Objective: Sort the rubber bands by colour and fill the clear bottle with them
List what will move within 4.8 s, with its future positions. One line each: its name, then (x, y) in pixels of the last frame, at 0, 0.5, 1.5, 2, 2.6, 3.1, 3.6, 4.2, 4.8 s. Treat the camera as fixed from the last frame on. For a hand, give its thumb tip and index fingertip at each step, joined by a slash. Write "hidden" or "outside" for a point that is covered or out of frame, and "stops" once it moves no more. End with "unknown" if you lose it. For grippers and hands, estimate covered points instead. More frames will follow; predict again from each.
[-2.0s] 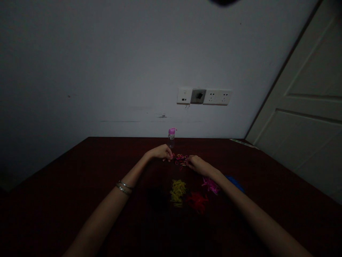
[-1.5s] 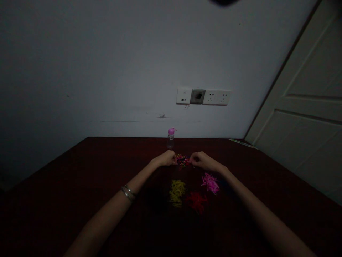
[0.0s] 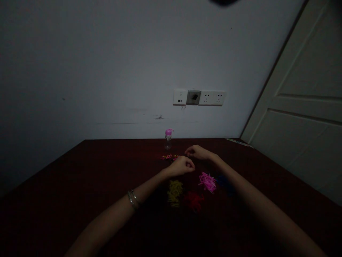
small bunch of pink rubber bands: hidden hidden (185, 158) (184, 159) (184, 158) (187, 158) (188, 158) (208, 174) (208, 170)
small bunch of pink rubber bands: hidden hidden (178, 156) (178, 153) (180, 155) (181, 155) (181, 149) (201, 172) (200, 173)
left hand: (192, 169)/(193, 169) (176, 161)/(175, 160) (177, 156)/(176, 156) (177, 152)/(178, 153) (178, 155)/(179, 155) (180, 156)/(180, 155) (179, 151)/(179, 151) (199, 173)/(199, 172) (201, 175)/(201, 171)
right hand: (190, 155)/(185, 156) (186, 157)/(184, 159) (188, 157)/(184, 160) (187, 159)/(184, 161) (187, 159)/(185, 160) (190, 158)/(188, 159) (190, 157)/(189, 159) (212, 176)/(209, 177) (210, 169)/(209, 171)

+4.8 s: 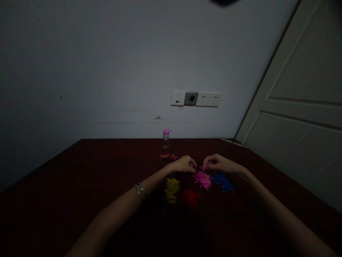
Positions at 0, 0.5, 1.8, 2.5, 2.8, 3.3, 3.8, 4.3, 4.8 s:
left hand: (197, 173)/(198, 170) (192, 170)/(193, 169) (174, 180)/(175, 181) (167, 159)/(168, 159) (165, 151)/(166, 152) (172, 155)/(174, 154) (174, 156)/(175, 157) (177, 157)/(178, 156) (176, 151)/(177, 152)
right hand: (206, 168)/(205, 170) (204, 166)/(203, 168) (215, 180)/(213, 178) (200, 166)/(196, 163) (179, 166)/(178, 164) (180, 163)/(179, 164) (182, 161)/(179, 162) (185, 160)/(182, 158) (189, 160)/(186, 160)

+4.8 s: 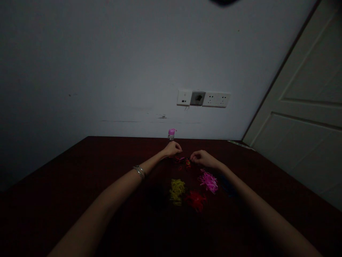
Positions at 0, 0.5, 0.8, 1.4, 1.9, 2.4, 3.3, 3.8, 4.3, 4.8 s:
yellow rubber band: hidden hidden hidden hidden hidden (189, 160) (189, 161) (182, 176) (177, 179) hidden
left hand: (181, 151)/(182, 152) (179, 150)/(179, 151) (175, 151)/(175, 152) (168, 157)/(169, 157) (173, 175)/(176, 176) (184, 169)/(180, 173) (187, 161)/(187, 160) (180, 156)/(180, 154) (166, 153)/(167, 153) (163, 157)/(165, 156)
right hand: (194, 161)/(191, 161) (190, 163)/(190, 165) (190, 162)/(190, 164) (191, 161)/(192, 163) (194, 163)/(195, 165) (193, 161)/(193, 163) (193, 161)/(191, 164) (186, 176)/(184, 177) (182, 181)/(177, 182) (181, 167)/(178, 168)

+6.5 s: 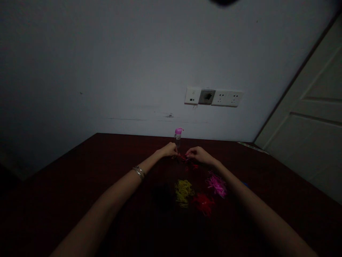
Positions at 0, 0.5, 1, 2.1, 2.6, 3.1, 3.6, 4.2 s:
pink rubber band: (186, 156) (200, 160) (217, 177) hidden hidden hidden hidden hidden
left hand: (178, 155)/(176, 156) (176, 147)/(176, 148) (207, 173)/(209, 173) (194, 158)/(196, 157) (167, 151)/(169, 151) (176, 155)/(180, 153) (178, 154)/(179, 155) (183, 178)/(184, 180)
right hand: (188, 156)/(186, 157) (201, 162)/(199, 162) (220, 178)/(216, 178) (215, 167)/(210, 166) (201, 166)/(194, 166) (198, 164)/(194, 164) (200, 158)/(195, 158) (196, 161)/(192, 161)

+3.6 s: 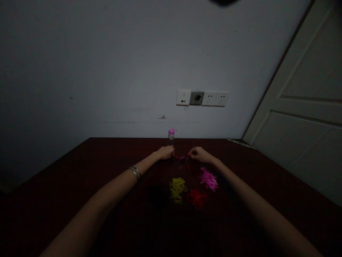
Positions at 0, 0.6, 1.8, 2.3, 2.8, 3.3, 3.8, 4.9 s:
small bunch of red rubber bands: (189, 158) (186, 159) (189, 164) (191, 166) (200, 189) hidden hidden hidden
red rubber band: hidden hidden (181, 166) (179, 179) (179, 175) (195, 199) hidden hidden
left hand: (173, 154)/(173, 155) (177, 177)/(179, 178) (182, 167)/(181, 166) (175, 179)/(179, 180) (177, 176)/(179, 177) (195, 204)/(190, 204) (167, 170)/(162, 181) (164, 157)/(165, 157)
right hand: (193, 157)/(189, 157) (190, 160)/(187, 160) (194, 165)/(189, 167) (195, 167)/(191, 169) (207, 191)/(200, 192) (192, 185)/(187, 186) (186, 184)/(185, 186) (183, 168)/(179, 169)

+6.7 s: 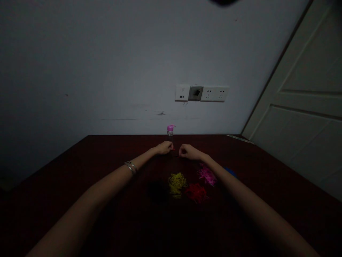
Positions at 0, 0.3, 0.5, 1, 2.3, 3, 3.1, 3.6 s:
red rubber band: (173, 150) (177, 152) (186, 172) (188, 174) hidden hidden hidden hidden
left hand: (171, 149)/(172, 150) (175, 151)/(176, 151) (184, 171)/(186, 172) (185, 172)/(187, 172) (169, 153)/(170, 153) (167, 146)/(169, 146) (166, 146)/(168, 146) (172, 155)/(174, 156)
right hand: (182, 155)/(180, 156) (186, 152)/(185, 153) (196, 166)/(195, 166) (205, 178)/(201, 178) (182, 154)/(179, 155) (178, 155)/(178, 154) (178, 154)/(177, 153) (191, 158)/(188, 154)

